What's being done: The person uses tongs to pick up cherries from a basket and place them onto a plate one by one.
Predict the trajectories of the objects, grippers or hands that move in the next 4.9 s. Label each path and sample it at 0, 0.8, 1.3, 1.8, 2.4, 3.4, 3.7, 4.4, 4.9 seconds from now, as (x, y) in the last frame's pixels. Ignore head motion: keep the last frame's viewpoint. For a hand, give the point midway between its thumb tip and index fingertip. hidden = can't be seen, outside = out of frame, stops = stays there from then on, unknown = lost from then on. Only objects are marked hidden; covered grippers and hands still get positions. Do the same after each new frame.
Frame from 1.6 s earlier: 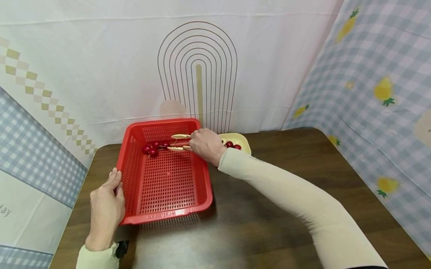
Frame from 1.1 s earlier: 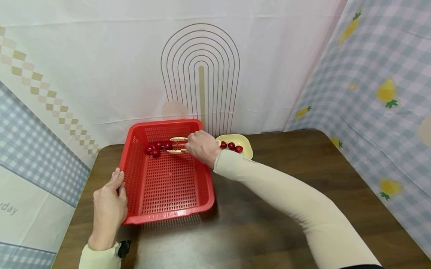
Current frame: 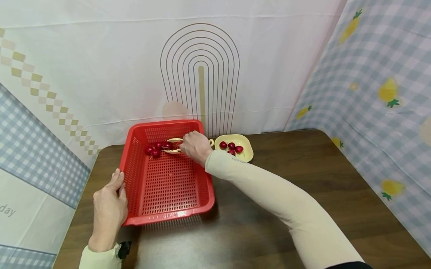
yellow tongs: (187, 145) (187, 144) (189, 144) (192, 144) (196, 144) (212, 144) (218, 143) (228, 142) (239, 143)
red cherry: (166, 146) (170, 144) (171, 144) (173, 144) (174, 144) (185, 143) (189, 142) (197, 138) (207, 136)
right hand: (191, 146) (192, 148) (194, 146) (198, 144) (201, 144) (213, 147) (217, 147) (229, 146) (238, 146)

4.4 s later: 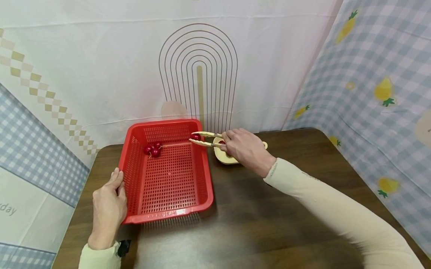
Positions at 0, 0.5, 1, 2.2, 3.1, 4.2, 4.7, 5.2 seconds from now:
yellow tongs: (226, 141) (238, 142) (247, 144) (250, 148) (241, 141) (228, 135) (217, 135) (206, 137)
red cherry: (195, 137) (206, 135) (216, 137) (224, 149) stops
right hand: (227, 145) (237, 145) (245, 148) (249, 151) (241, 144) (226, 137) (217, 138) (205, 138)

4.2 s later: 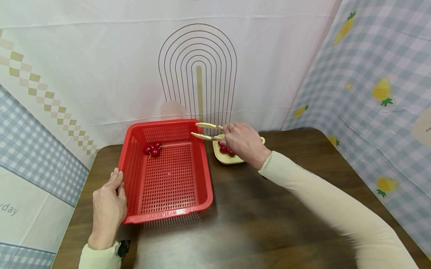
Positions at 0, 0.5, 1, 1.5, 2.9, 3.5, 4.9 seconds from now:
yellow tongs: (228, 134) (217, 134) (206, 137) (196, 139) (179, 147) (177, 147) (187, 145)
red cherry: (154, 152) (154, 152) (154, 152) (154, 152) (154, 152) (155, 153) (162, 148)
right hand: (226, 137) (217, 138) (205, 138) (197, 141) (183, 148) (180, 149) (190, 145)

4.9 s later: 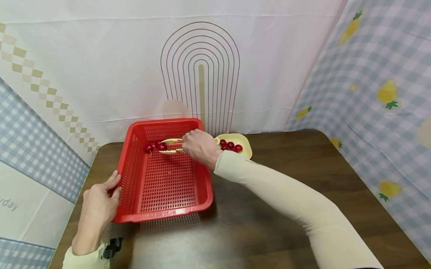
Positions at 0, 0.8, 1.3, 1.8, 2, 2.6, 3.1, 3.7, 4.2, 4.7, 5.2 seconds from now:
yellow tongs: (188, 144) (198, 144) (207, 140) (218, 139) (223, 138) (237, 138) (246, 143) (257, 146) (263, 147) stops
red cherry: (162, 147) (169, 144) (175, 138) (184, 134) (189, 133) (201, 132) (210, 135) (223, 136) (234, 136) (239, 140) (238, 144)
left hand: (123, 180) (122, 180) (117, 187) (119, 189) stops
right hand: (191, 144) (198, 146) (207, 141) (219, 142) (224, 141) (236, 143) (245, 147) (255, 149) (262, 150) stops

